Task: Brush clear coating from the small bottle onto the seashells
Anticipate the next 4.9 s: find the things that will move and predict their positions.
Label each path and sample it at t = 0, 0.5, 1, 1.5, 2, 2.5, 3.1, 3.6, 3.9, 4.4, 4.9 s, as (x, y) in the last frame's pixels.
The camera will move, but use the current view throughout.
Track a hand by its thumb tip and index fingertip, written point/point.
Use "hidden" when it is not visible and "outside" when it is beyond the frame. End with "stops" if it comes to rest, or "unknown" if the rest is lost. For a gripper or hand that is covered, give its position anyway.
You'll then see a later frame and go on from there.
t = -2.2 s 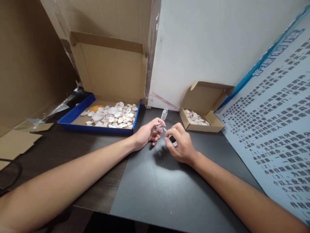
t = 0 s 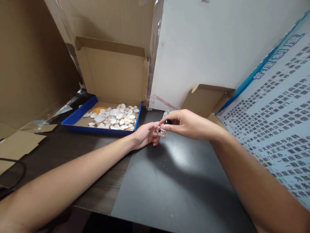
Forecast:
right hand: (162, 126)/(160, 128) (164, 123)/(161, 123) (163, 124)/(161, 124) (163, 128)/(161, 128) (161, 124)/(159, 122) (163, 126)/(161, 125) (163, 126)/(161, 124) (162, 126)/(160, 124) (162, 126)/(161, 125) (162, 127)/(160, 125) (162, 123)/(159, 121)

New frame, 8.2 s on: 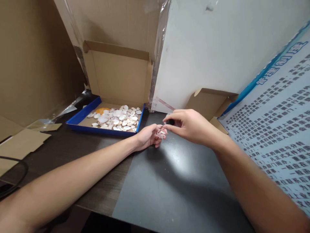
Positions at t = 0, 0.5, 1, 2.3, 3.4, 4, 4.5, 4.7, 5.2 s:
black bottle cap with brush: (171, 122) (170, 123) (169, 125) (170, 128) (167, 147) (163, 150) stops
right hand: (165, 126)/(163, 125) (165, 128)/(164, 127) (162, 128)/(162, 128) (164, 131)/(165, 132) (164, 149)/(160, 147) (158, 151)/(158, 153) (159, 150)/(158, 152) (158, 153)/(157, 154) (160, 151)/(159, 153)

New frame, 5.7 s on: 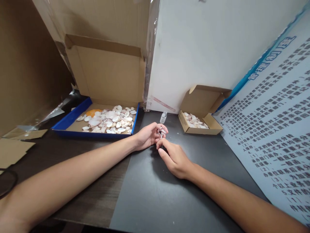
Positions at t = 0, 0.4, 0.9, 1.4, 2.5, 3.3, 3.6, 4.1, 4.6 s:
black bottle cap with brush: (162, 148) (156, 157) (159, 150) (159, 155) (161, 150) (163, 149) (164, 149) stops
right hand: (159, 150)/(158, 152) (154, 158)/(154, 159) (155, 154)/(153, 156) (155, 156)/(153, 158) (159, 151)/(161, 159) (162, 149)/(162, 157) (159, 153)/(160, 155) (162, 150)/(161, 155) (160, 152)/(162, 154)

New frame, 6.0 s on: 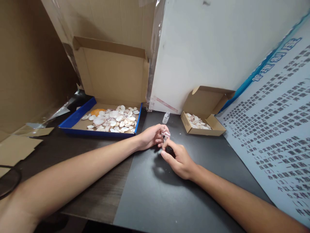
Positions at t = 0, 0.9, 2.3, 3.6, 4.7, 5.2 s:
black bottle cap with brush: (168, 150) (168, 150) (168, 151) (175, 148) (175, 144) (174, 145)
right hand: (162, 153)/(164, 154) (161, 154)/(164, 155) (161, 153)/(165, 156) (167, 143)/(172, 153) (166, 144)/(170, 148) (166, 144)/(170, 148)

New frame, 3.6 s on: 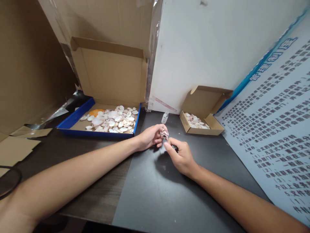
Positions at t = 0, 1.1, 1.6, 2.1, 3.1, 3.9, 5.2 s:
left hand: (165, 131)/(165, 133) (165, 126)/(163, 128) (165, 126)/(163, 129) (164, 126)/(162, 129) (165, 124)/(162, 129) (164, 124)/(161, 127) (165, 127)/(163, 128)
right hand: (166, 143)/(170, 152) (165, 144)/(169, 148) (165, 143)/(169, 148) (165, 146)/(168, 148) (168, 147)/(168, 147) (166, 151)/(165, 151) (170, 139)/(167, 144)

